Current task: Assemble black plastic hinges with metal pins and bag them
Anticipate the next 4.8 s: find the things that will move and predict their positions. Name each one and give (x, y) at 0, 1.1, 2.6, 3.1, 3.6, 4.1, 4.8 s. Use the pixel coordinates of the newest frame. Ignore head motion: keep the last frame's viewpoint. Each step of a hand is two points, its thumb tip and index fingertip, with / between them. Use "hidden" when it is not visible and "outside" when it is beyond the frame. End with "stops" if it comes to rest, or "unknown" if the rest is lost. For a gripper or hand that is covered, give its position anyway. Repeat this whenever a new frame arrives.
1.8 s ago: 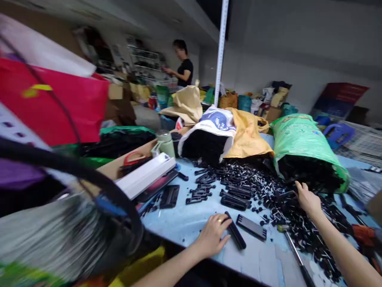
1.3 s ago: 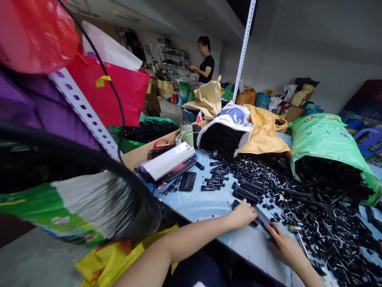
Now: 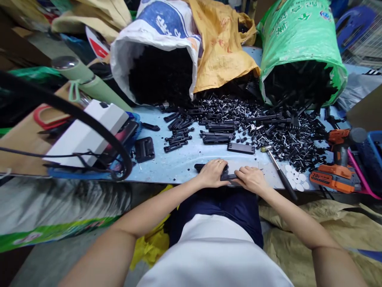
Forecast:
black plastic hinge body with link: (209, 168) (228, 171) (226, 170) (224, 169) (226, 170) stops
long black plastic hinge arm: (235, 176) (252, 177) stops
left hand: (230, 183)/(227, 167) (243, 138)/(244, 142) (215, 163)/(213, 165) (216, 162)/(212, 157) (215, 176)/(213, 178) (215, 177)/(212, 180) (221, 180)/(225, 175)
right hand: (232, 179)/(236, 175) (253, 151)/(250, 152) (241, 172)/(237, 172) (229, 174)/(224, 165) (212, 175)/(207, 165) (211, 175)/(208, 166) (248, 158)/(248, 143)

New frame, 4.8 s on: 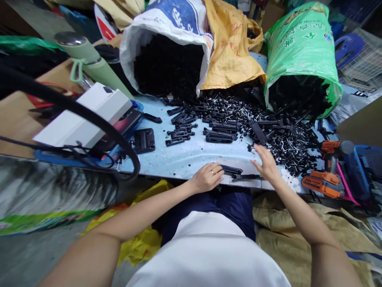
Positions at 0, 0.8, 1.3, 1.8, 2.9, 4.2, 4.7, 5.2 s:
black plastic hinge body with link: (228, 170) (229, 172) (221, 174) (219, 170) (238, 183) hidden hidden hidden
long black plastic hinge arm: (248, 177) (246, 178) (242, 181) (246, 172) (246, 185) hidden hidden hidden
flat black plastic hinge body: (259, 133) (259, 133) (259, 133) (259, 133) (259, 133) (239, 171) (239, 161) (222, 168)
short black plastic link: hidden hidden hidden hidden hidden (227, 161) (231, 160) (219, 167)
left hand: (223, 178)/(226, 173) (230, 181)/(232, 173) (226, 167)/(218, 172) (225, 161)/(215, 167) (234, 188)/(240, 169) (229, 163)/(232, 154) (229, 163)/(234, 153) (211, 161)/(209, 151)
right hand: (250, 160)/(251, 145) (243, 182)/(252, 177) (235, 183)/(247, 180) (228, 177)/(229, 166) (233, 165)/(225, 159) (240, 159)/(234, 151) (234, 165)/(232, 149) (241, 140)/(239, 134)

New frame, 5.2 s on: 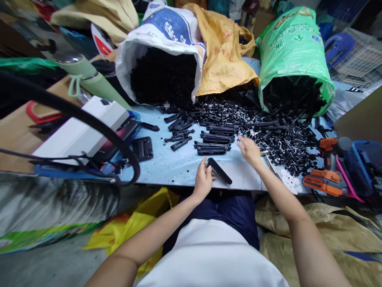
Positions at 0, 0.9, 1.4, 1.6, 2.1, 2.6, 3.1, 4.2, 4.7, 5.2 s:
flat black plastic hinge body: (220, 171) (213, 170) (211, 170) (211, 170) (217, 170) (223, 167) (223, 167) (224, 170) (220, 170) (203, 167)
left hand: (208, 166)/(206, 155) (230, 183)/(229, 168) (229, 181)/(225, 165) (230, 183)/(226, 169) (236, 181)/(232, 170) (246, 140)/(246, 142) (207, 153)/(208, 151) (211, 166)/(215, 163) (215, 160)/(219, 156) (221, 166)/(214, 166)
right hand: (238, 143)/(235, 137) (233, 181)/(237, 177) (234, 177)/(235, 176) (233, 180)/(237, 176) (238, 179)/(242, 176) (248, 153)/(246, 151) (247, 151)/(247, 150) (240, 166)/(240, 165) (245, 171)/(241, 166) (218, 165)/(211, 152)

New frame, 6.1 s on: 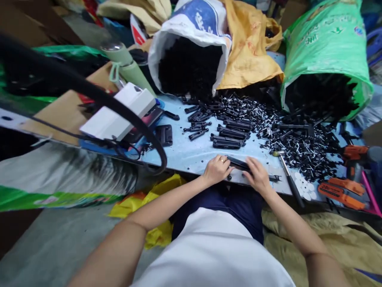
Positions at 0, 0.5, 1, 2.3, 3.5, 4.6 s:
flat black plastic hinge body: (239, 164) (240, 165) (256, 227) hidden hidden hidden
long black plastic hinge arm: (266, 177) (260, 172) (266, 235) hidden hidden hidden
short black plastic link: hidden hidden hidden (199, 132) (233, 157) (222, 162)
left hand: (235, 167)/(230, 163) (247, 177)/(245, 164) (235, 208)/(233, 205) (197, 133)/(196, 132) (237, 158)/(239, 147) (224, 163)/(227, 157)
right hand: (241, 171)/(240, 157) (252, 175)/(248, 166) (269, 228)/(262, 217) (260, 91)/(263, 95) unknown

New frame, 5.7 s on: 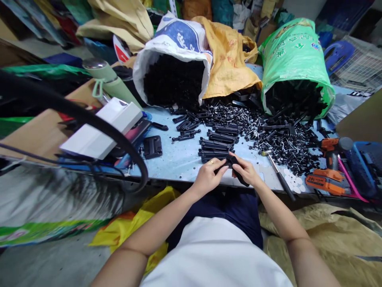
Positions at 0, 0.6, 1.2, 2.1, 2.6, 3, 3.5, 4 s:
flat black plastic hinge body: (238, 170) (231, 164) (231, 173) (228, 168) (223, 167) (221, 168) (216, 169) (221, 173)
short black plastic link: (222, 165) (224, 163) (226, 172) hidden hidden hidden hidden hidden
long black plastic hinge arm: hidden hidden hidden (249, 166) (249, 175) (248, 177) (247, 176) (252, 177)
left hand: (225, 167)/(229, 161) (224, 165)/(230, 154) (220, 171)/(221, 161) (228, 171)/(229, 167) (227, 168)/(229, 166) (229, 171)/(230, 167) (235, 183)/(232, 168) (240, 184)/(236, 174)
right hand: (232, 166)/(226, 152) (227, 171)/(226, 152) (241, 151)/(240, 145) (250, 167)/(249, 167) (249, 173)/(248, 172) (243, 180)/(244, 177) (238, 179)/(241, 177) (242, 181)/(244, 178)

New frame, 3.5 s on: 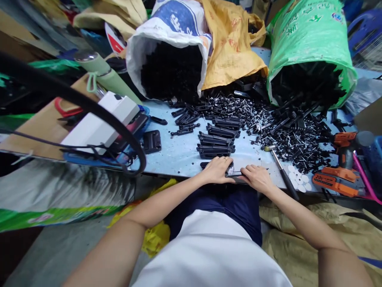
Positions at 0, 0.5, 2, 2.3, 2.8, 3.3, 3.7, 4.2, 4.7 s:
flat black plastic hinge body: (215, 166) (219, 170) (233, 170) (233, 170) (232, 169) (228, 168) (231, 169) (230, 170) (233, 170)
long black plastic hinge arm: (241, 177) (247, 178) (251, 183) (251, 183) (251, 183) (251, 183) (251, 183) (251, 183) (253, 174)
left hand: (235, 180)/(232, 164) (241, 182)/(237, 171) (250, 134)/(251, 137) (233, 142)/(235, 143) (212, 158)/(217, 162) (219, 164)/(220, 160) (224, 176)/(221, 179) (228, 174)/(226, 172) (243, 181)/(239, 170)
right hand: (238, 176)/(242, 174) (242, 179)/(246, 175) (250, 170)/(248, 172) (250, 172)/(249, 175) (247, 173)/(246, 172) (223, 168)/(219, 157) (221, 171)/(214, 162) (231, 175)/(227, 163) (247, 180)/(244, 170)

